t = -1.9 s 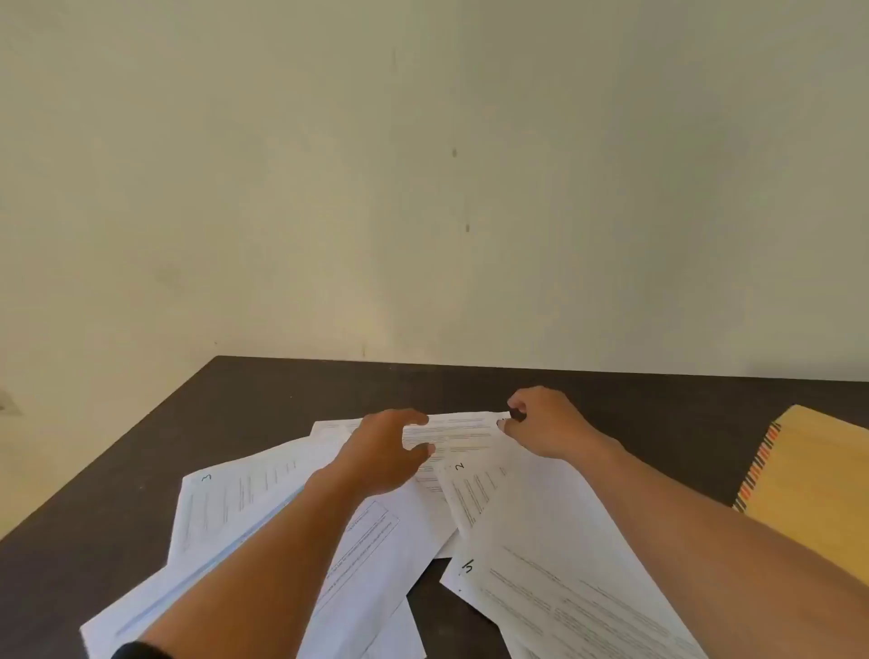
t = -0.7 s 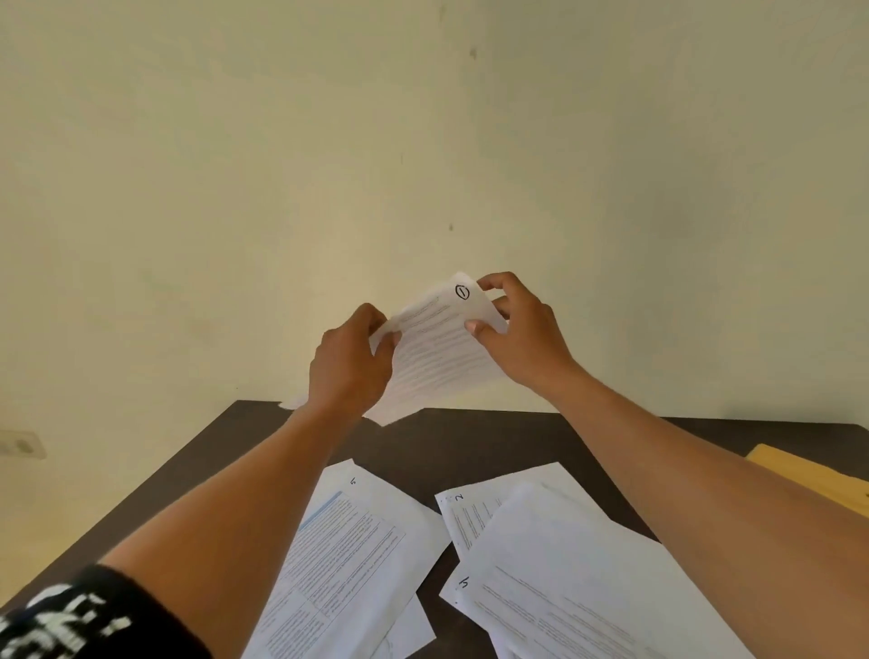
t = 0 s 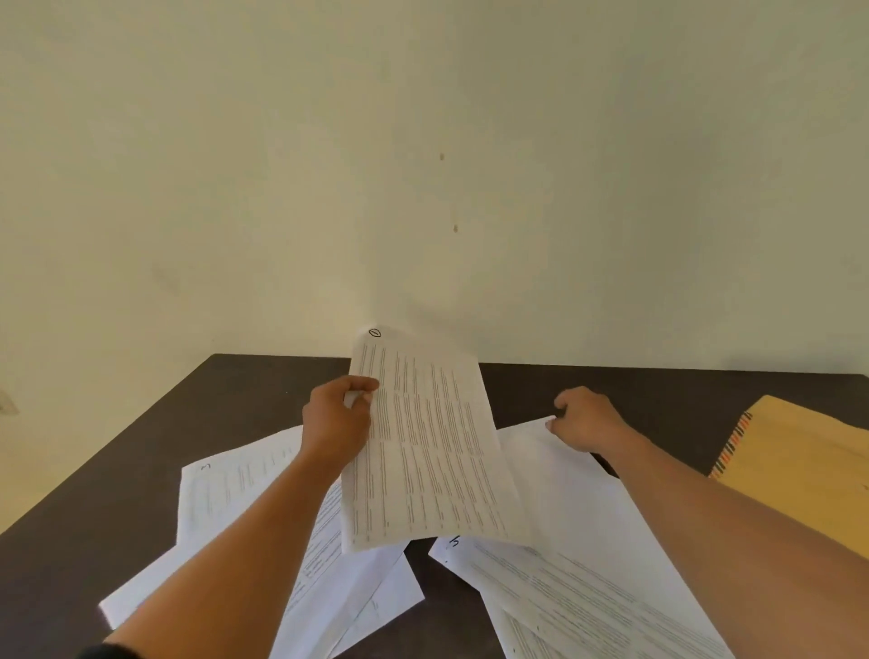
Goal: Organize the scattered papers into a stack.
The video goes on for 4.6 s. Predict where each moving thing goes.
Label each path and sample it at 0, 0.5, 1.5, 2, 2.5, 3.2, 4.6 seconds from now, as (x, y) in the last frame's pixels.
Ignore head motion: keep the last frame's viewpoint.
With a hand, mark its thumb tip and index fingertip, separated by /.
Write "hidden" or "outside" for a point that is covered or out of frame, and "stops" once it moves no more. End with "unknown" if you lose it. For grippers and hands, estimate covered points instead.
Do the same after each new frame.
printed sheet marked 1: (426, 442) (440, 455) (466, 363) (489, 256) (486, 279) (468, 416) (176, 496)
printed sheet marked 2: (550, 489) (558, 489) (578, 356) (665, 149) (569, 430) (497, 526) (216, 608)
printed sheet marked 3: (251, 489) (251, 489) (251, 489) (251, 489) (251, 489) (251, 489) (361, 562)
printed sheet marked 4: (591, 577) (591, 577) (665, 508) outside (541, 460) stops
left hand: (361, 389)/(374, 382) (376, 415)/(384, 404) (387, 331)/(400, 319) (370, 224)/(383, 202) (370, 227)/(384, 207) (357, 397)/(320, 379) (88, 500)/(91, 475)
right hand: (552, 424)/(561, 417) (538, 428)/(541, 405) (621, 282)/(580, 278) (709, 82)/(680, 67) (594, 176)/(601, 130) (527, 342)/(502, 316) (334, 486)/(339, 472)

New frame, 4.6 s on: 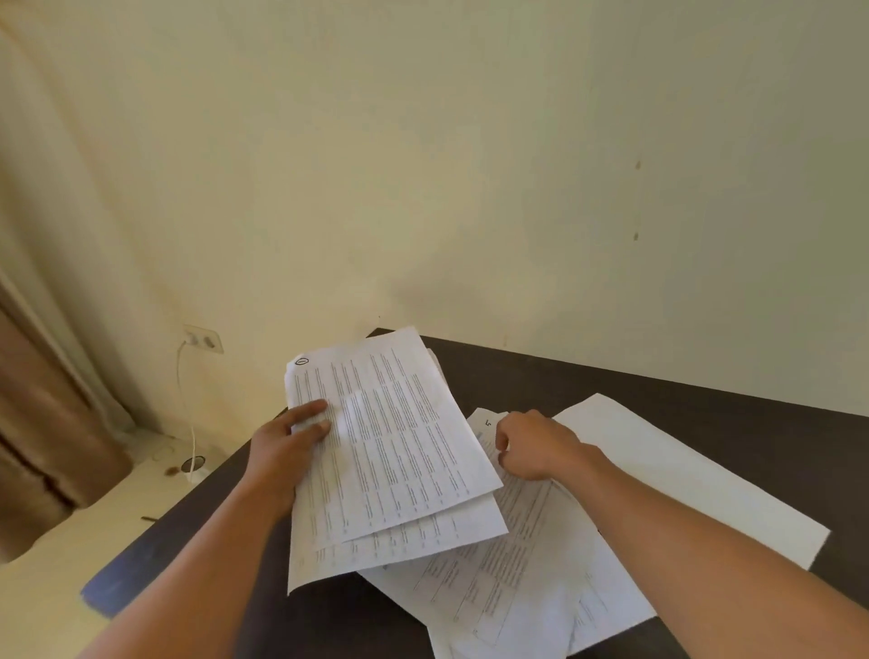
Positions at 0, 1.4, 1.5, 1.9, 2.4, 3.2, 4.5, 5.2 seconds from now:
printed sheet marked 1: (383, 435) (364, 418) (376, 412) (453, 380) (565, 393) (713, 400) (509, 354) (608, 412)
printed sheet marked 2: (407, 533) (375, 523) (388, 521) (435, 525) hidden hidden (525, 496) (634, 522)
printed sheet marked 3: (523, 530) (471, 436) (482, 417) (582, 340) (853, 288) outside (523, 333) hidden
printed sheet marked 4: (686, 496) (686, 496) (686, 496) (686, 496) (686, 496) (686, 496) (686, 496) (730, 555)
left hand: (328, 423)/(330, 404) (308, 407)/(310, 386) (318, 402)/(321, 381) (392, 346)/(397, 322) (520, 319)/(508, 291) (660, 292)/(674, 266) (446, 319)/(442, 301) (553, 384)/(543, 365)
right hand: (501, 458)/(502, 447) (476, 415)/(461, 422) (485, 396)/(469, 402) (557, 277)/(542, 273) (708, 198)/(701, 187) outside/(858, 162) (599, 304)/(561, 299) (712, 497)/(723, 490)

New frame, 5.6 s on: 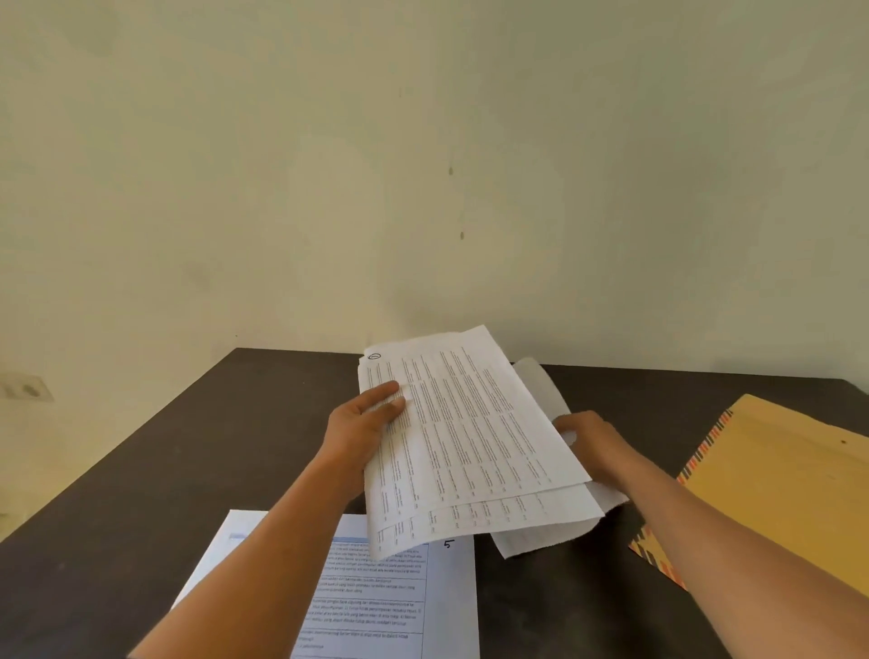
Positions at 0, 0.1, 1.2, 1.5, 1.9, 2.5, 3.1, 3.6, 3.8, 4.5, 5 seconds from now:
printed sheet marked 1: (459, 424) (463, 424) (376, 428) (291, 488) (327, 451) (385, 537) (449, 580) (458, 570) (461, 571) (526, 366) (555, 396)
printed sheet marked 2: (482, 516) (486, 522) (397, 554) (380, 555) (357, 558) outside outside outside outside hidden hidden
printed sheet marked 4: (554, 462) (554, 452) (487, 427) hidden hidden hidden hidden hidden hidden hidden hidden
printed sheet with blue table, marked 5: (353, 598) (353, 598) (353, 598) (353, 598) (360, 617) (454, 610) hidden hidden hidden hidden hidden
left hand: (406, 404)/(402, 389) (411, 405)/(407, 390) (322, 408)/(319, 378) (253, 430)/(242, 392) (260, 439)/(251, 406) (325, 496)/(336, 454) (401, 529)/(407, 485) (401, 533)/(404, 484) (410, 531)/(407, 479) (458, 326)/(472, 316) (488, 374)/(502, 362)
right hand: (537, 452)/(539, 443) (537, 435)/(535, 419) (453, 379)/(451, 366) (437, 536)/(452, 498) (454, 549)/(441, 514) (484, 533)/(485, 493) (512, 492)/(534, 471) (508, 517)/(542, 483) (507, 519)/(527, 474) (602, 332)/(597, 316) (647, 384)/(628, 380)

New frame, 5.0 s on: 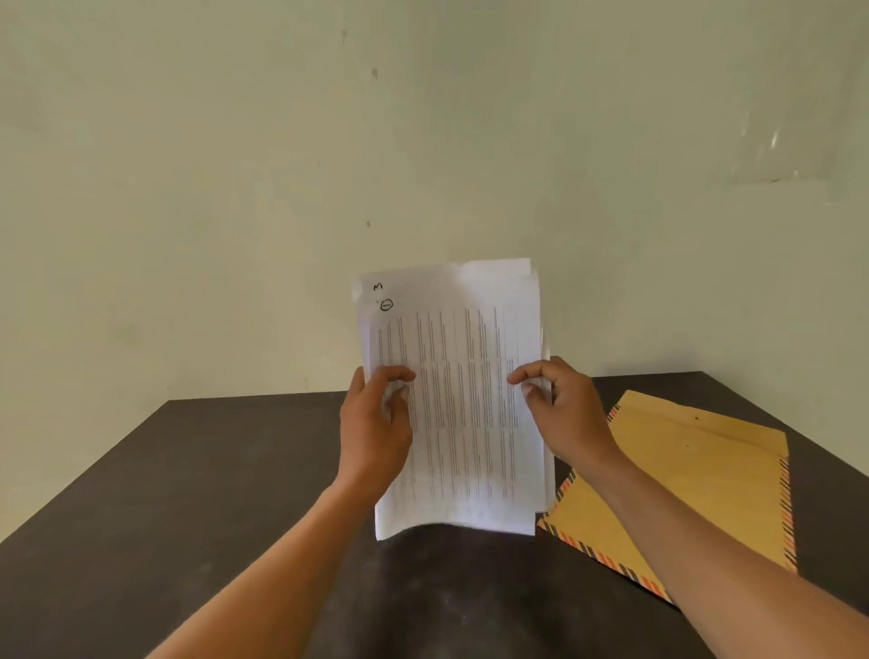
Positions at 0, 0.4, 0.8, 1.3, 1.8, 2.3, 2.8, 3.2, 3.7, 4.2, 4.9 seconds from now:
printed sheet marked 1: (456, 401) (453, 408) (454, 417) (447, 422) (445, 417) (440, 418) (423, 426) (428, 438) (434, 424) (442, 411) (451, 412)
left hand: (402, 390)/(411, 377) (401, 404)/(408, 384) (413, 412)/(396, 371) (389, 359)/(385, 370) (391, 359)/(384, 351) (392, 355)/(386, 343) (363, 352)/(352, 356) (363, 363)/(336, 355) (375, 384)/(373, 355) (383, 411)/(391, 392) (397, 429)/(404, 416)
right hand: (526, 384)/(509, 382) (519, 411)/(502, 408) (508, 421)/(494, 423) (503, 401)/(498, 387) (505, 391)/(501, 379) (418, 318)/(393, 295) (465, 312)/(460, 277) (494, 390)/(500, 366) (505, 390)/(480, 369) (508, 408)/(485, 398) (517, 430)/(494, 421)

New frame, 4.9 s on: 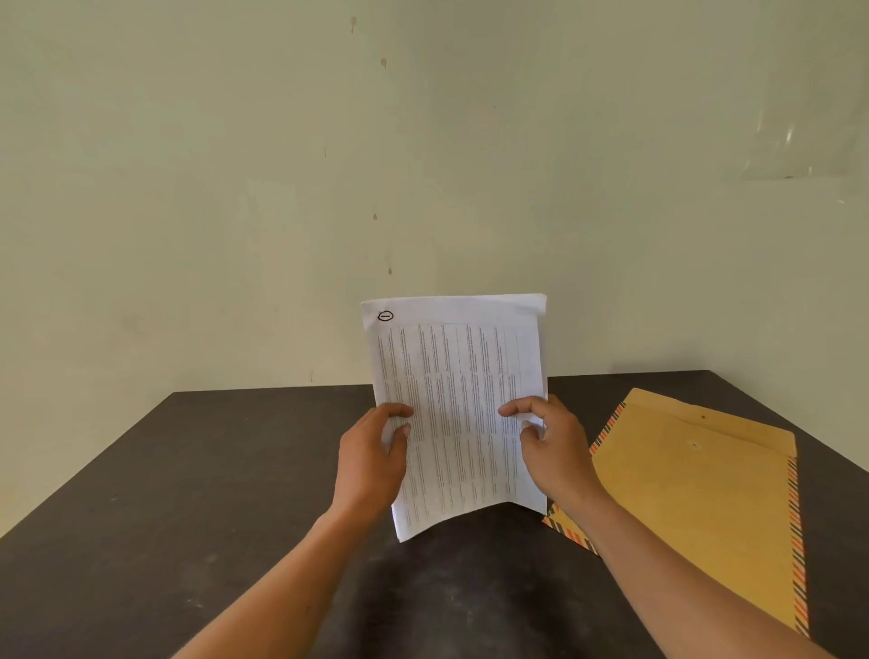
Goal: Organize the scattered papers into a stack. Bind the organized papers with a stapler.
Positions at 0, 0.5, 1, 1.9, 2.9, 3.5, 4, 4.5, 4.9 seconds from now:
printed sheet marked 1: (459, 408) (490, 433) (512, 403) (466, 546) (469, 549) (484, 544) (484, 544) (484, 544) (468, 543)
small stapler with yellow tips: hidden hidden outside outside outside outside outside (679, 469) (503, 439)
left hand: (403, 424)/(410, 411) (423, 417)/(431, 403) (449, 415)/(409, 365) (406, 498)/(405, 493) (420, 497)/(410, 480) (625, 498)/(613, 471) (766, 584)/(756, 552) (574, 486)/(562, 457) (399, 458)/(384, 464)
right hand: (524, 426)/(501, 417) (535, 426)/(513, 399) (565, 419)/(546, 393) (519, 511)/(505, 489) (510, 508)/(510, 489) (697, 518)/(690, 503) outside (664, 472)/(677, 457) (493, 446)/(496, 438)

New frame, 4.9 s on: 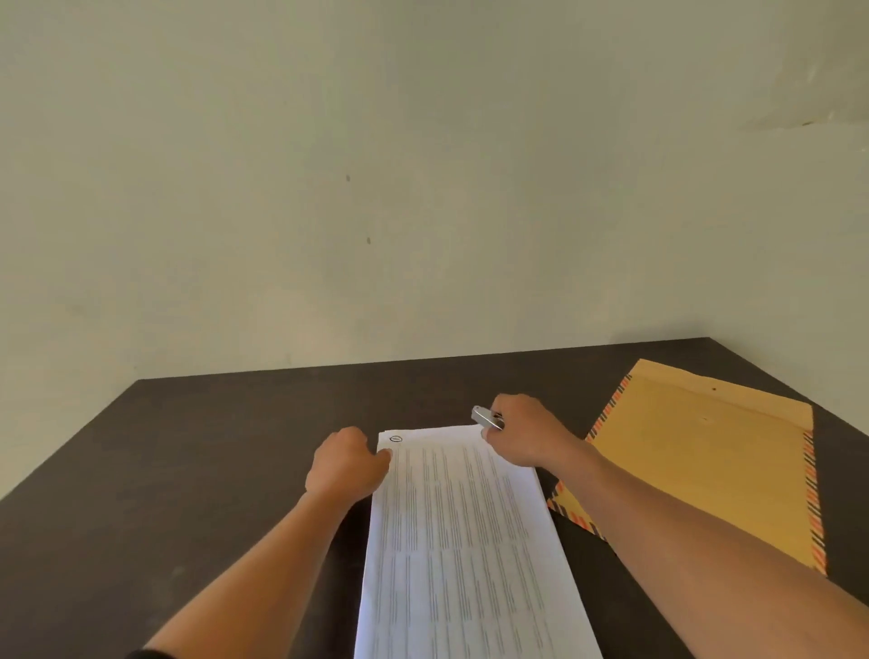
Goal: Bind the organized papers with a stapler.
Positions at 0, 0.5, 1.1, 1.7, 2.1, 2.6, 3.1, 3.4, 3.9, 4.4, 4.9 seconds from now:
printed sheet marked 1: (462, 541) (460, 526) (461, 523) (420, 506) (406, 452) (388, 388) (399, 397) (393, 407) (381, 409) (330, 430) (369, 537)
small stapler with yellow tips: (497, 423) (471, 426) (471, 424) (512, 424) (522, 451) (522, 451) (522, 451) (522, 451) (522, 451) (522, 451) (523, 444)
left hand: (385, 447)/(368, 454) (402, 452)/(378, 455) (411, 451)/(392, 446) (344, 424)/(331, 408) (332, 344)/(306, 325) (304, 341)/(323, 316) (329, 336)/(327, 307) (352, 345)/(356, 323) (310, 268)/(325, 267) (338, 247)/(339, 231) (393, 410)/(400, 399)
right hand: (486, 430)/(490, 421) (461, 433)/(466, 421) (459, 431)/(464, 413) (501, 432)/(513, 421) (436, 382)/(451, 366) (466, 372)/(444, 371) (474, 356)/(457, 355) (416, 282)/(404, 260) (389, 241)/(373, 236) (400, 265)/(394, 249) (471, 403)/(475, 400)

